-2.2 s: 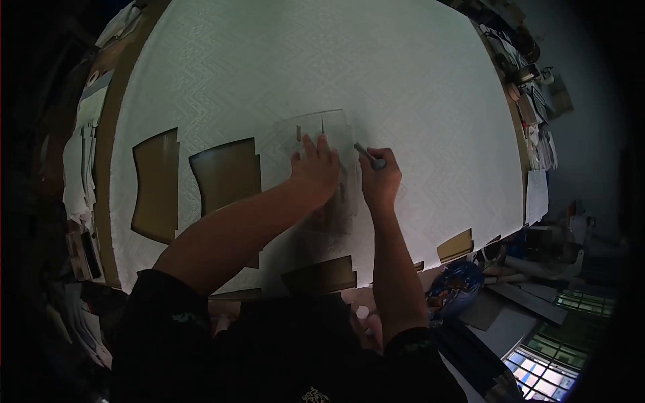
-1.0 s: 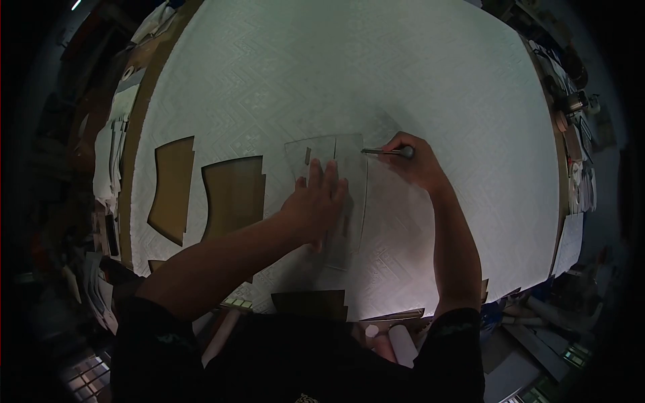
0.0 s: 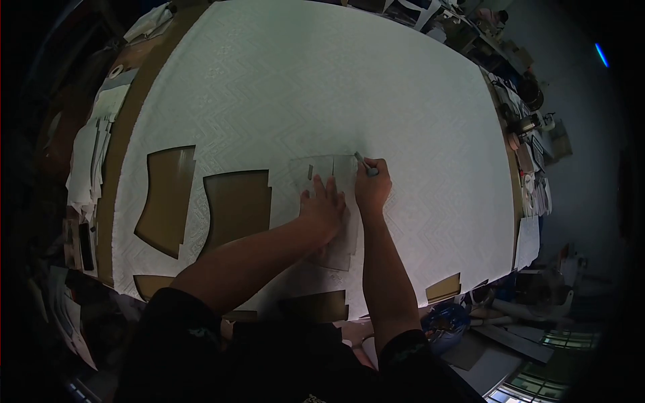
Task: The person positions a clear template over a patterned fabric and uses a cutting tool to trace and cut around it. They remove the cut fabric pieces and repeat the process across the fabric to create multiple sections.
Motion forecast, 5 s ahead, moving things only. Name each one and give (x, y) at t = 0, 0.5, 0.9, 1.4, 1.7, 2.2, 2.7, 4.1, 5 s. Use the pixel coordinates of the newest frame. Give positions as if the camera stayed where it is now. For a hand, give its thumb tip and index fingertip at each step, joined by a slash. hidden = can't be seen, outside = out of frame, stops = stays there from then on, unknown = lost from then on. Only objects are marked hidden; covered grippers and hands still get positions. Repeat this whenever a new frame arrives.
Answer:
metal cutting knife: (366, 164) (373, 152) (348, 142) (306, 149) (303, 142) (282, 140) (289, 180) (414, 245) (347, 249)
left hand: (319, 252)/(337, 193) (321, 252)/(338, 193) (333, 222)/(337, 193) (336, 223)/(339, 196) (338, 220)/(339, 196) (341, 219)/(339, 199) (343, 218)/(338, 205) (318, 248)/(338, 192) (304, 262)/(301, 236)
right hand: (360, 163)/(366, 162) (368, 157)/(370, 151) (348, 150)/(348, 145) (307, 156)/(304, 150) (305, 151)/(301, 147) (290, 147)/(286, 146) (299, 188)/(293, 187) (413, 246)/(413, 234) (321, 265)/(328, 250)

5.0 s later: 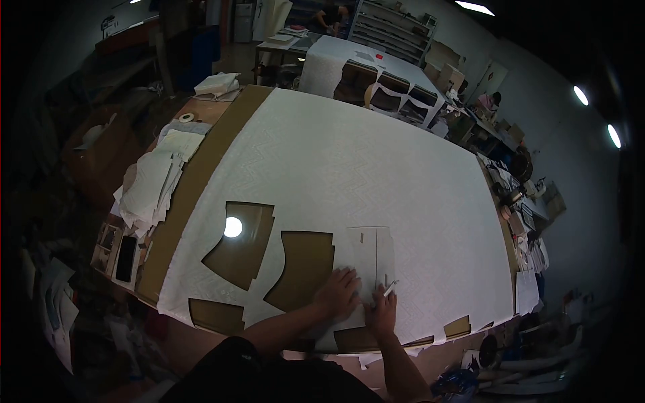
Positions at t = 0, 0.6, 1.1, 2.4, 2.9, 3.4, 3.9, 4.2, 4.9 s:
clear plastic template: (369, 264) (417, 271) stops
metal cutting knife: (389, 289) (436, 296) (439, 297) (443, 298) (443, 298) (416, 287) (400, 276) stops
cut white fabric piece: hidden (363, 272) (363, 272) (319, 278) (302, 281) (293, 280) stops
left hand: (358, 299)/(358, 279) (356, 298)/(358, 291) (368, 286)/(356, 277) (310, 288)/(295, 283) (301, 281)/(288, 276) (280, 279)/(268, 271) (287, 283)/(278, 274) (287, 283)/(274, 266) (288, 283)/(269, 266)
right hand: (367, 305)/(377, 289) (415, 306)/(427, 294) (421, 308)/(432, 297) (423, 306)/(435, 295) (423, 307)/(433, 297) (397, 303)/(406, 292) (378, 292)/(386, 281) stops

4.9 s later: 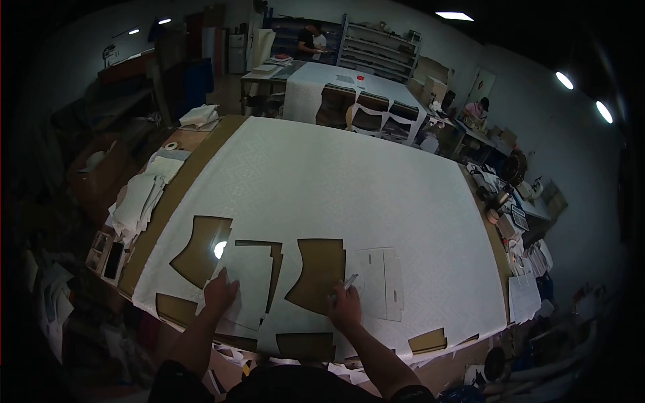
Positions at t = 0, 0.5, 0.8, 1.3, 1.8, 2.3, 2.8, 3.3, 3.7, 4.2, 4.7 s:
metal cutting knife: (349, 283) (348, 283) (349, 283) (346, 285) (333, 298) (301, 288) (299, 286) (305, 289) (317, 302) (426, 322) (432, 314)
cut white fabric piece: (245, 284) (244, 283) (235, 285) (227, 282) (202, 267) (141, 194) (139, 209) (135, 201) stops
left hand: (238, 285)/(223, 270) (236, 284)/(225, 274) (225, 280)/(218, 276) (213, 277)/(210, 267) (184, 258)/(185, 255) (128, 185)/(128, 181) (123, 202)/(122, 202) (187, 205)/(185, 196) (258, 256)/(256, 253) (488, 389)/(497, 361) outside
right hand: (328, 299)/(336, 289) (328, 299)/(335, 289) (329, 298)/(336, 289) (327, 300)/(334, 287) (316, 311)/(320, 300) (283, 302)/(288, 289) (284, 301)/(286, 286) (287, 305)/(292, 293) (300, 316)/(304, 304) (406, 335)/(414, 326) (411, 326)/(422, 313)

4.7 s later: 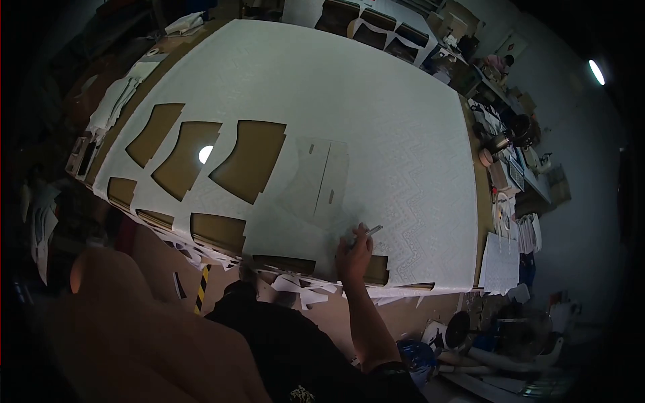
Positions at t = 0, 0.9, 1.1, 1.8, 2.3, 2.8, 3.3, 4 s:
clear plastic template: (319, 180) (319, 180) (319, 180) (310, 191) stops
metal cutting knife: (371, 233) (368, 236) (360, 209) (345, 227) stops
left hand: (77, 296)/(110, 292) (255, 194)/(257, 179) (284, 183)/(288, 162) (292, 196)/(302, 171) stops
right hand: (343, 241)/(357, 226) (351, 237)/(358, 229) (337, 221)/(346, 209) (318, 243)/(331, 229) stops

